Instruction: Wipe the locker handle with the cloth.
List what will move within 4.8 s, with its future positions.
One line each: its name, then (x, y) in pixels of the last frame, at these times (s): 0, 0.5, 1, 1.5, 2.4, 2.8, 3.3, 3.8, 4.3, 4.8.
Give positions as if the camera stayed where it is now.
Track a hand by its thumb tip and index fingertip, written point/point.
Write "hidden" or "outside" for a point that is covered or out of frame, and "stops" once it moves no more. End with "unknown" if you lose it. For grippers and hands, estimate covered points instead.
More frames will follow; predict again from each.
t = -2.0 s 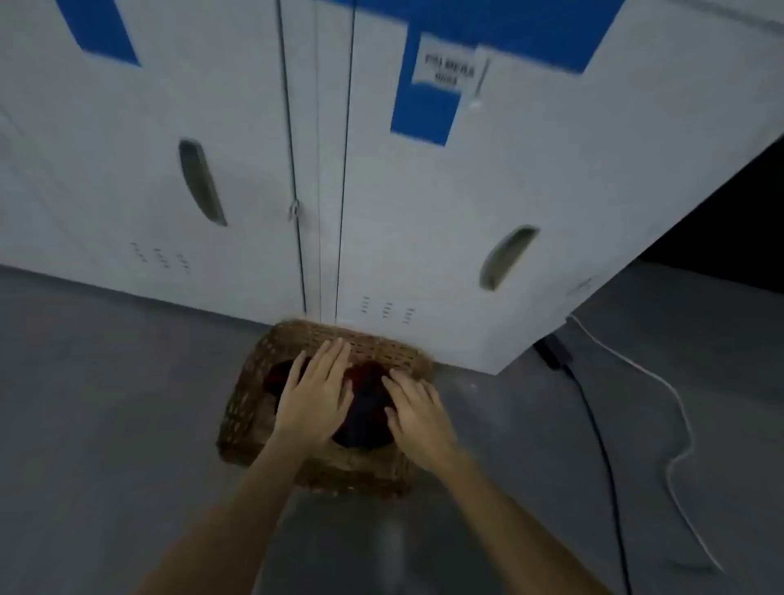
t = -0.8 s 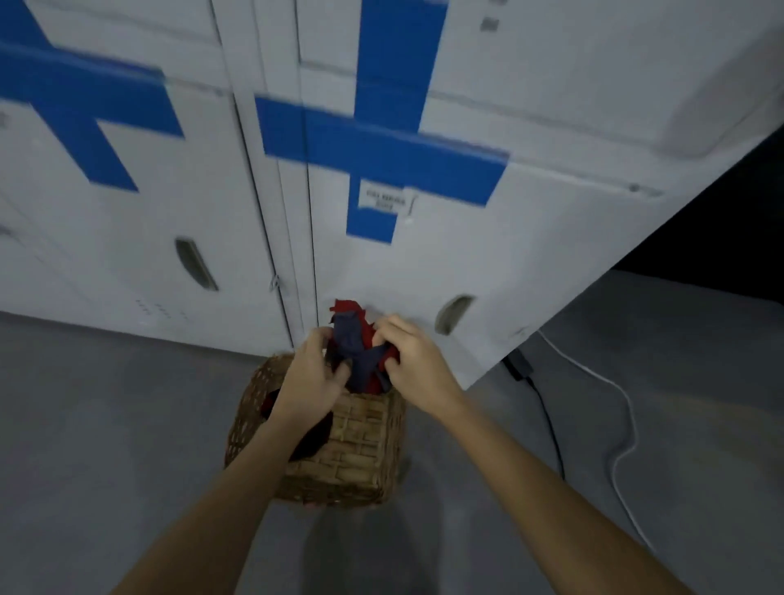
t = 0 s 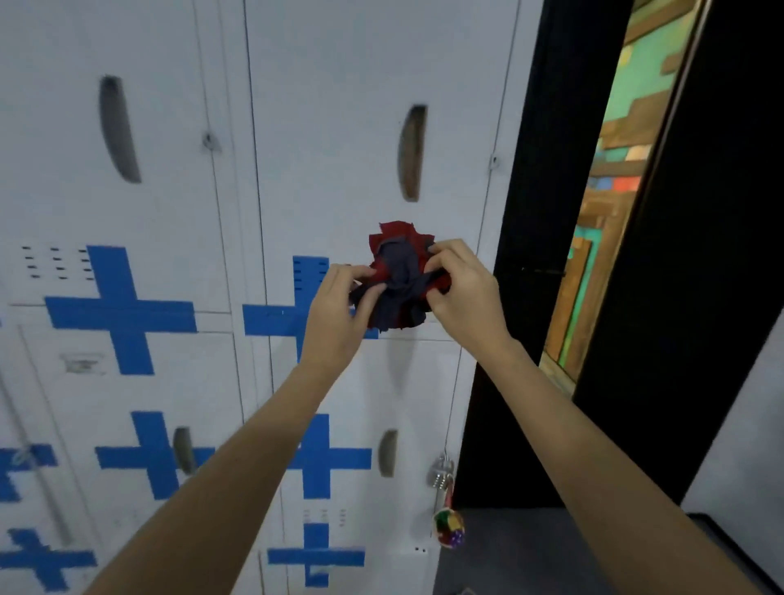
red and navy patchwork cloth: (399, 277) (439, 225) (449, 210) (444, 213) (436, 218) (436, 225) (443, 230) (439, 208) stops
left hand: (376, 285)/(372, 273) (424, 235)/(431, 218) (381, 193)/(387, 182) (391, 191)/(382, 154) (385, 194)/(379, 148) (385, 195)/(378, 149) (384, 195)/(378, 151) (384, 194)/(379, 150) (384, 193)/(376, 148) (387, 176)/(386, 125)
right hand: (438, 288)/(427, 272) (451, 207)/(450, 196) (426, 213)/(449, 188) (441, 205)/(432, 179) (432, 213)/(422, 187) (431, 219)/(422, 194) (438, 221)/(433, 199) (435, 201)/(432, 173) stops

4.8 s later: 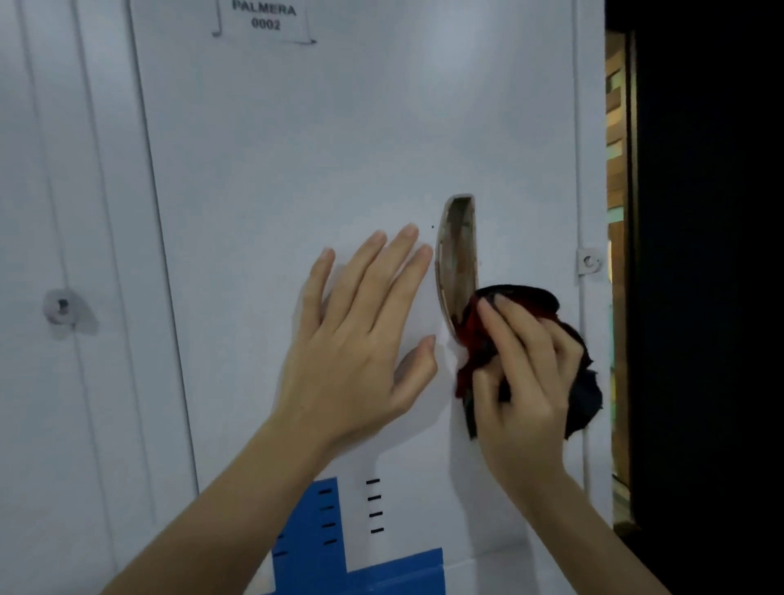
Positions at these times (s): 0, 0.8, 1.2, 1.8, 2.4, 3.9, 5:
red and navy patchwork cloth: (524, 361) (541, 364) (498, 370) (494, 350) (499, 376) (519, 333) (521, 359)
left hand: (425, 317)/(410, 237) (419, 310)/(399, 231) (410, 301)/(398, 234) (404, 300)/(400, 235) (405, 303)/(398, 235) (401, 305)/(397, 235) (400, 309)/(397, 239)
right hand: (502, 344)/(492, 301) (521, 346)/(508, 304) (465, 353)/(459, 309) (465, 316)/(452, 286) (466, 345)/(456, 314) (492, 311)/(471, 283) (496, 342)/(477, 312)

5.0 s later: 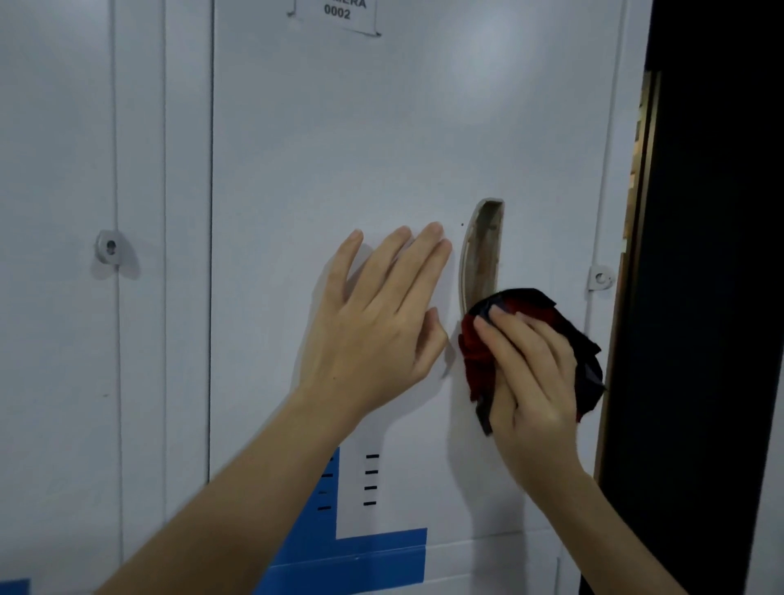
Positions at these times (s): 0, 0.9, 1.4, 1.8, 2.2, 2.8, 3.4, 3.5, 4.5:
red and navy patchwork cloth: (529, 359) (512, 361) (507, 322) (536, 337) (542, 328) (543, 326) (545, 300) (544, 289) (511, 321)
right hand: (508, 341)/(491, 311) (477, 335)/(467, 304) (476, 291)/(466, 264) (505, 319)/(492, 291) (517, 305)/(501, 283) (508, 306)/(497, 281) (520, 277)/(499, 257) (523, 267)/(499, 245) (484, 286)/(471, 264)

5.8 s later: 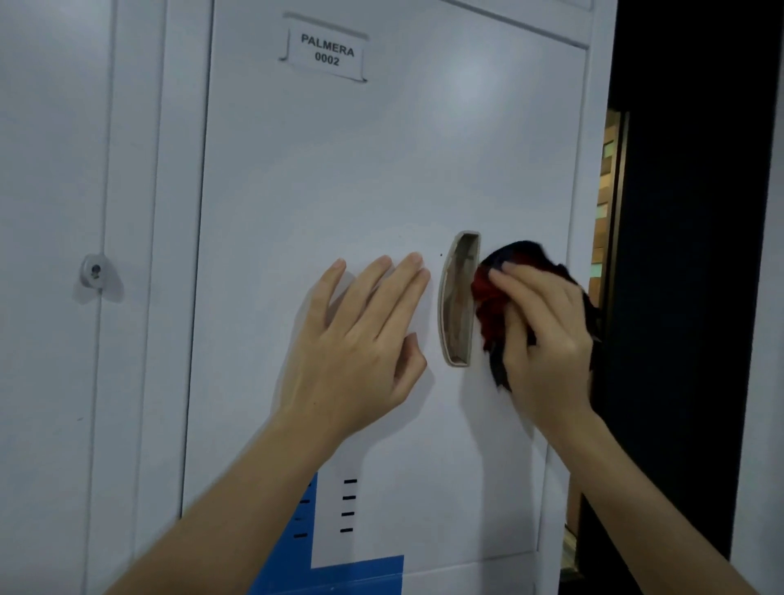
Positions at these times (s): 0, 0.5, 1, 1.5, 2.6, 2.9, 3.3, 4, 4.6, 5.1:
red and navy patchwork cloth: (533, 314) (524, 314) (530, 281) (530, 291) (428, 367) (393, 351) (381, 330) (379, 344) (379, 305) (380, 332)
left hand: (400, 323)/(407, 260) (401, 324)/(408, 261) (400, 324)/(407, 261) (401, 324)/(406, 261) (423, 307)/(427, 293) (449, 361)/(426, 316) (416, 322)/(438, 291) (426, 340)/(444, 322) (427, 288)/(436, 260) (419, 321)/(450, 311)
right hand: (515, 294)/(503, 267) (499, 295)/(486, 268) (505, 260)/(489, 234) (502, 266)/(484, 247) (534, 294)/(514, 260) (502, 294)/(508, 250) (507, 291)/(509, 247) stops

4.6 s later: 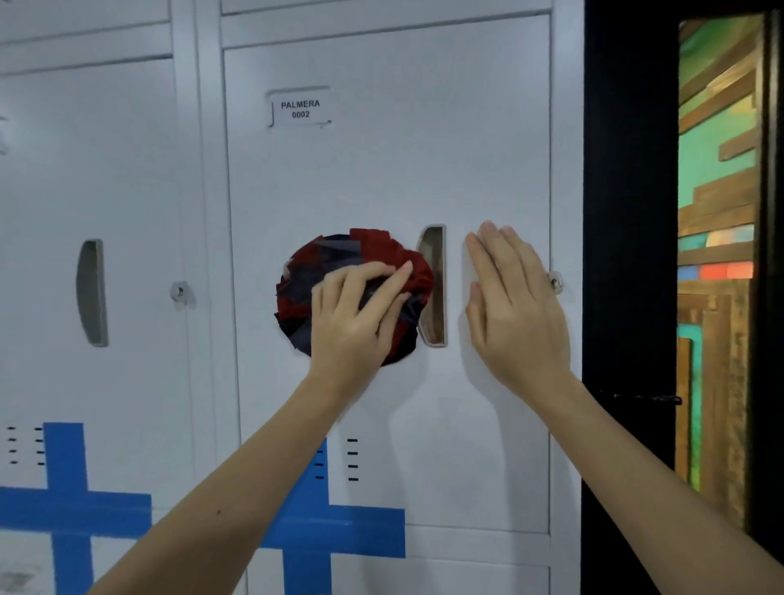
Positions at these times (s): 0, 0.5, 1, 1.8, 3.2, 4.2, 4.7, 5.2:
red and navy patchwork cloth: (354, 298) (357, 320) (354, 309) (353, 305) (361, 309) (348, 288) (370, 268) (359, 292)
left hand: (398, 280)/(402, 256) (396, 310)/(420, 299) (399, 291)/(408, 274) (398, 286)/(409, 266) (407, 290)/(411, 275) (398, 265)/(398, 251) (419, 243)/(420, 228) (409, 274)/(413, 259)

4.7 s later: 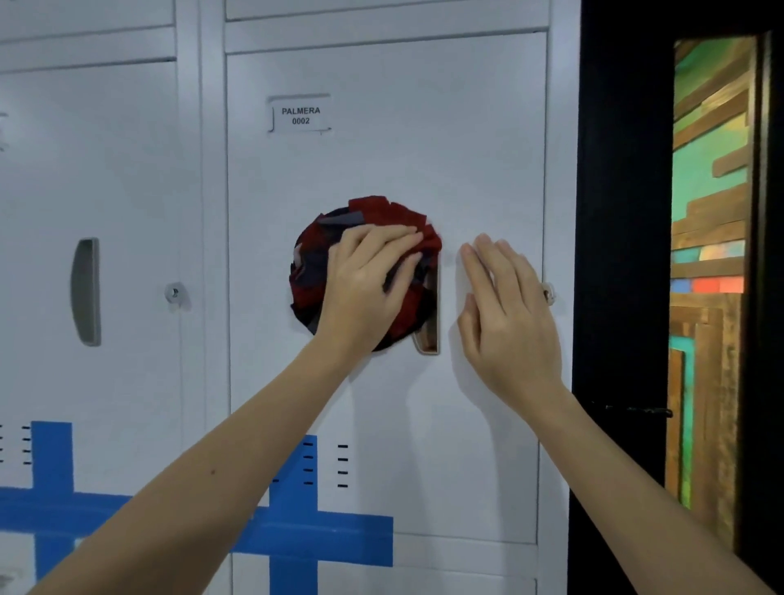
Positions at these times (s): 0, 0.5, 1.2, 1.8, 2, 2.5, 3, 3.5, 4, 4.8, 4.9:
red and navy patchwork cloth: (365, 274) (354, 298) (358, 274) (355, 303) (365, 266) (366, 355) (358, 254) (375, 362) (360, 258) (358, 308) (361, 335)
left hand: (414, 251)/(416, 236) (403, 281)/(407, 266) (412, 256)/(416, 246) (403, 269)/(405, 257) (413, 242)/(417, 227) (413, 329)/(406, 307) (411, 249)/(419, 229) (416, 338)/(409, 309) (409, 252)/(419, 232) (403, 295)/(407, 269) (404, 319)/(406, 291)

